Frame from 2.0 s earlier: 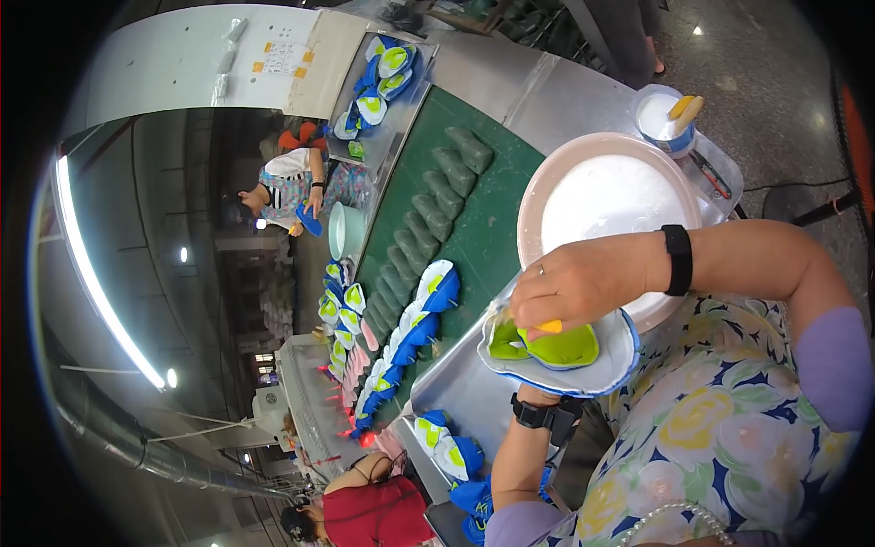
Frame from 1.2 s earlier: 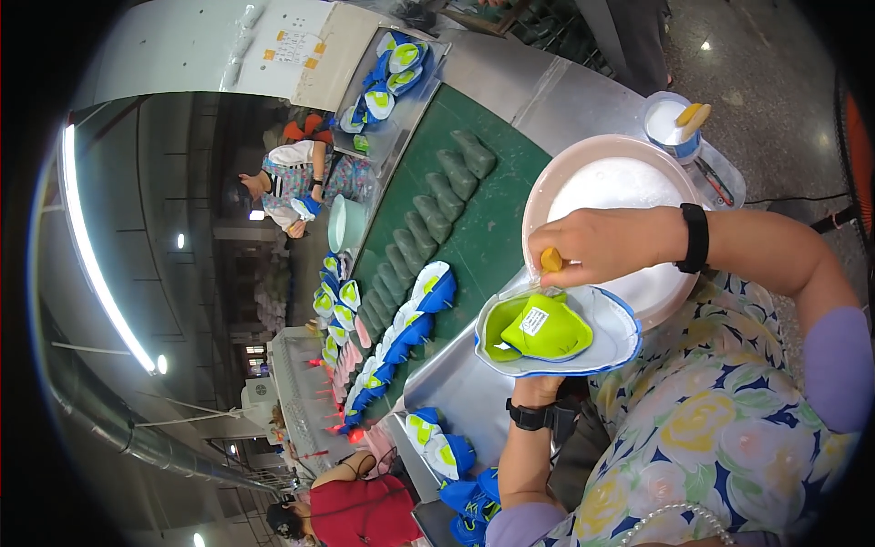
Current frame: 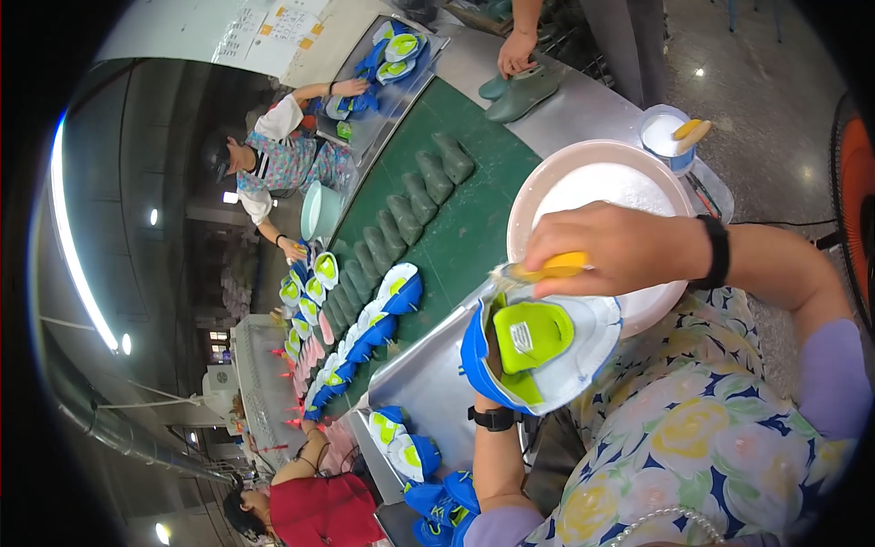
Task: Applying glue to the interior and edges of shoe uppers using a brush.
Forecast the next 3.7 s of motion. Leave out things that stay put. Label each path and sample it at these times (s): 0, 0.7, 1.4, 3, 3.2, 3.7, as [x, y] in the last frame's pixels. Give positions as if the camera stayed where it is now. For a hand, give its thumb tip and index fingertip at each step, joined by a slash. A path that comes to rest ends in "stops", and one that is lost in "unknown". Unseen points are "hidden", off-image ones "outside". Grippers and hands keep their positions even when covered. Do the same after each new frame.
yellow-handled glue brush: [544, 268] [632, 223] [651, 213] [549, 208] [567, 217] [567, 255]
blue shoe upper with green tongue: [539, 339] [437, 268] [417, 275] hidden hidden hidden
blue shoe upper with green tongue: [413, 458] [413, 458] [409, 464] [477, 308] [482, 288] [483, 283]
left hand: [496, 358]/[497, 341] [434, 278]/[428, 272] [447, 451]/[428, 458] [439, 312]/[437, 283] [430, 316]/[424, 286] [443, 312]/[417, 294]
right hand: [550, 298]/[551, 270] [631, 214]/[636, 204] [651, 191]/[646, 183] [534, 223]/[553, 204] [551, 210]/[569, 208] [557, 254]/[572, 247]

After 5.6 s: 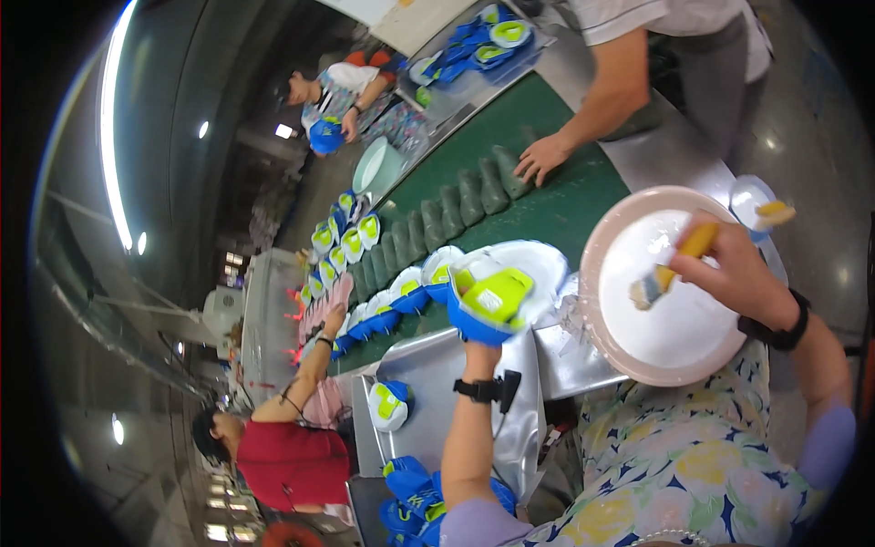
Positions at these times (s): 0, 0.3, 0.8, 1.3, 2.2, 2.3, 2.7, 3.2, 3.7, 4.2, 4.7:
yellow-handled glue brush: [673, 268] [704, 278] [725, 269] [680, 302] [701, 300] [690, 313] [692, 310] [639, 314] [670, 258] [674, 237] [654, 274]
blue shoe upper with green tongue: [506, 291] [472, 258] [460, 274] stops
blue shoe upper with green tongue: [391, 405] [391, 405] [392, 397] [443, 379] [499, 392] [503, 392] [482, 395] [486, 386] [522, 349] [601, 301] [566, 280]
left hand: [486, 298]/[480, 280] [484, 271]/[473, 262] [425, 396]/[404, 400] [452, 387]/[450, 383] [482, 368]/[478, 365] [484, 364]/[484, 365] [454, 358]/[457, 366] [485, 384]/[490, 366] [465, 319]/[474, 308] [507, 301]/[515, 268] [506, 286]/[506, 260]
right hand: [677, 263]/[684, 255] [711, 267]/[714, 257] [730, 256]/[731, 249] [684, 288]/[691, 281] [706, 287]/[711, 281] [695, 303]/[698, 293] [697, 299]/[700, 288] [635, 326]/[641, 310] [666, 272]/[676, 254] [665, 242]/[682, 233] [652, 263]/[656, 268]

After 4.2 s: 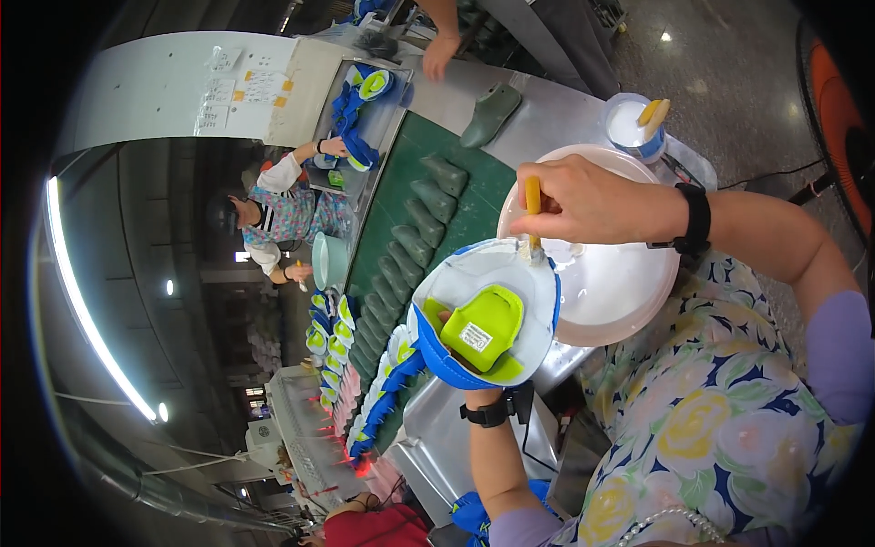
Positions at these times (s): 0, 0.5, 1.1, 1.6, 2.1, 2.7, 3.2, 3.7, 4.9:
yellow-handled glue brush: [532, 219] [542, 257] [528, 310] [527, 262] [554, 306] [515, 267] [616, 214] [606, 239] [564, 243]
blue shoe upper with green tongue: [485, 315] [460, 307] [536, 361] [541, 339] [518, 358] [514, 356] [423, 310] [413, 332] [413, 332]
left hand: [449, 337]/[447, 305] [447, 323]/[441, 300] [480, 339]/[499, 314] [484, 326]/[501, 302] [469, 345]/[483, 322] [500, 350]/[500, 340] [443, 319]/[434, 314] [490, 462]/[481, 459] [460, 387]/[437, 372]
right hand: [522, 230]/[542, 209] [531, 251]/[546, 248] [545, 342]/[535, 313] [523, 275]/[533, 255] [581, 314]/[567, 312] [516, 281]/[521, 257] [614, 200]/[611, 190] [597, 212]/[598, 205] [564, 259]/[563, 242]

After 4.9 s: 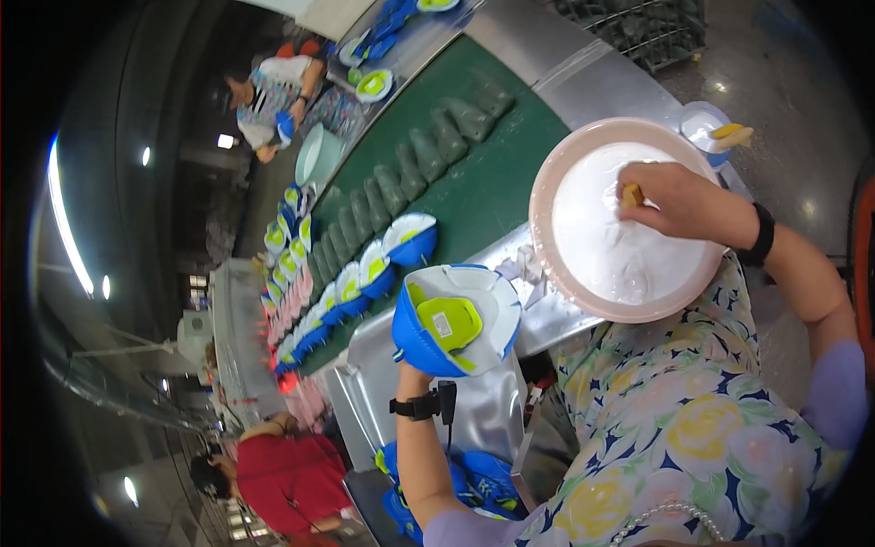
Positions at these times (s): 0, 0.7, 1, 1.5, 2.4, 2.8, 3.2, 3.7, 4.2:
yellow-handled glue brush: [629, 200] [618, 178] [618, 197] [599, 253] [615, 224] [612, 191] [647, 197] [706, 195] [603, 248]
blue shoe upper with green tongue: [455, 320] [565, 209] [567, 192] [676, 292] [642, 267] [531, 258] [439, 220] [414, 247] [414, 247]
left hand: [438, 322]/[415, 298] [485, 239]/[449, 215] [481, 235]/[437, 217] [522, 259]/[548, 243] [497, 257]/[510, 236] [480, 274]/[481, 256] [449, 239]/[441, 233] [398, 364]/[369, 361] [456, 354]/[452, 349]
right hand: [624, 215]/[627, 198] [614, 160]/[624, 163] [610, 189]/[618, 190] [599, 289]/[598, 257] [613, 243]/[612, 221] [601, 188]/[620, 185] [654, 175]/[661, 177] [712, 168]/[713, 171] [591, 263]/[605, 249]

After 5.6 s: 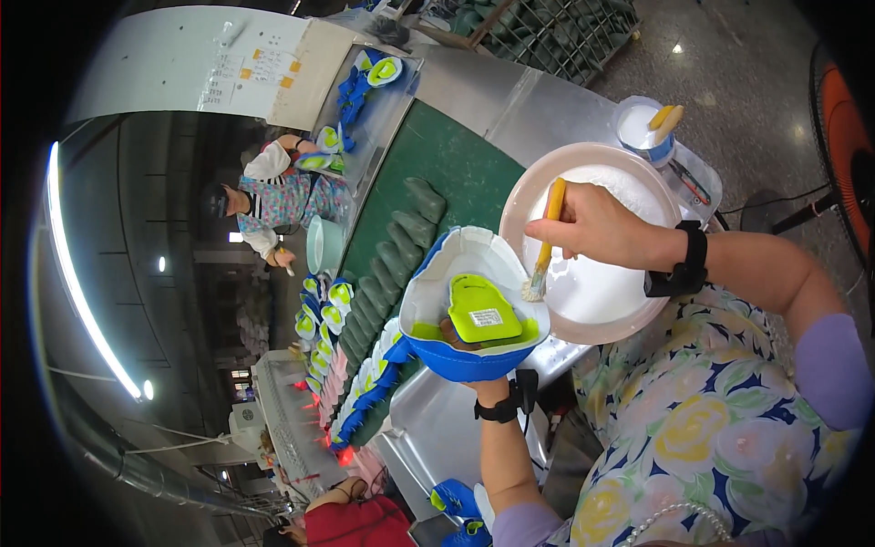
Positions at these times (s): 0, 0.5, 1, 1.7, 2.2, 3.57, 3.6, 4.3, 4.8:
yellow-handled glue brush: [545, 241] [549, 260] [503, 296] [527, 313] [526, 266] [580, 226] [588, 227] [613, 234] [580, 286]
blue shoe upper with green tongue: [474, 304] [465, 315] [528, 353] [522, 356] [515, 343] [453, 302] [446, 303] [413, 315] [413, 315]
blue shoe upper with green tongue: hidden hidden [490, 508] [490, 508] [490, 508] [490, 508] [490, 508] [490, 508] [482, 485]
left hand: [464, 326]/[445, 318] [441, 327]/[432, 313] [483, 337]/[493, 312] [473, 341]/[476, 326] [458, 330]/[473, 311] [432, 315]/[438, 303] [434, 318]/[434, 307] [465, 465]/[445, 472] [468, 467]/[457, 462]
right hand: [534, 230]/[544, 223] [542, 259]/[550, 244] [513, 319]/[512, 291] [546, 314]/[539, 304] [521, 283]/[534, 259] [569, 228]/[579, 217] [585, 224]/[592, 212] [612, 218]/[612, 212] [578, 290]/[583, 275]

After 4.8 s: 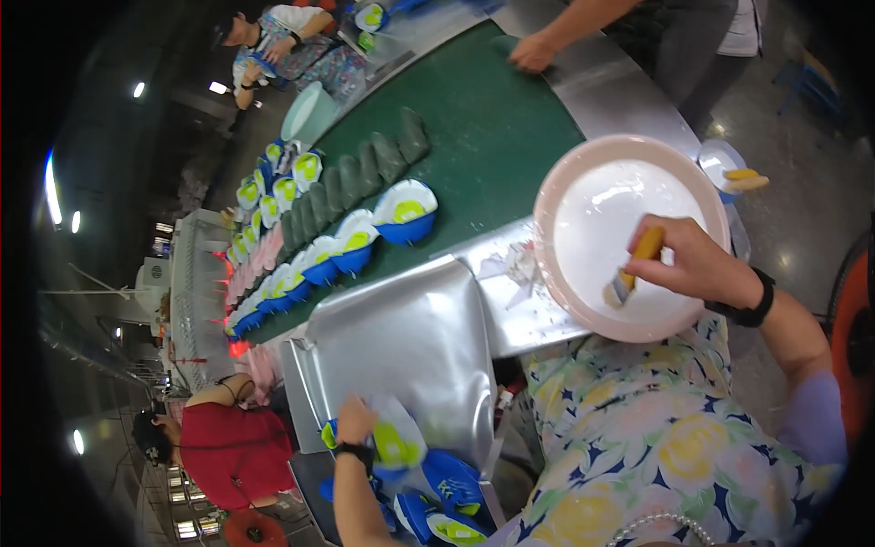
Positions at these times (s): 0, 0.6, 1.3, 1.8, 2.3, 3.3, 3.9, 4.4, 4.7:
yellow-handled glue brush: [634, 265] [641, 258] [637, 175] [641, 207] [655, 218] [652, 213] [637, 196] [692, 235] [705, 223]
blue shoe upper with green tongue: [394, 438] [459, 360] [512, 274] [531, 232] [521, 239] [562, 300] [532, 283] [416, 202] [418, 188]
left hand: [376, 409]/[365, 399] [434, 366]/[449, 338] [436, 255]/[435, 224] [461, 255]/[441, 216] [457, 229]/[458, 208] [490, 267]/[499, 241] [463, 269]/[464, 252] [407, 221]/[391, 214] [361, 294]/[338, 281]
right hand: [632, 268]/[641, 257] [640, 271]/[644, 254] [634, 192]/[645, 178] [643, 194]/[641, 196] [645, 229]/[652, 214] [649, 240]/[651, 224] [630, 206]/[646, 191] [703, 229]/[705, 219] [716, 213]/[713, 205]

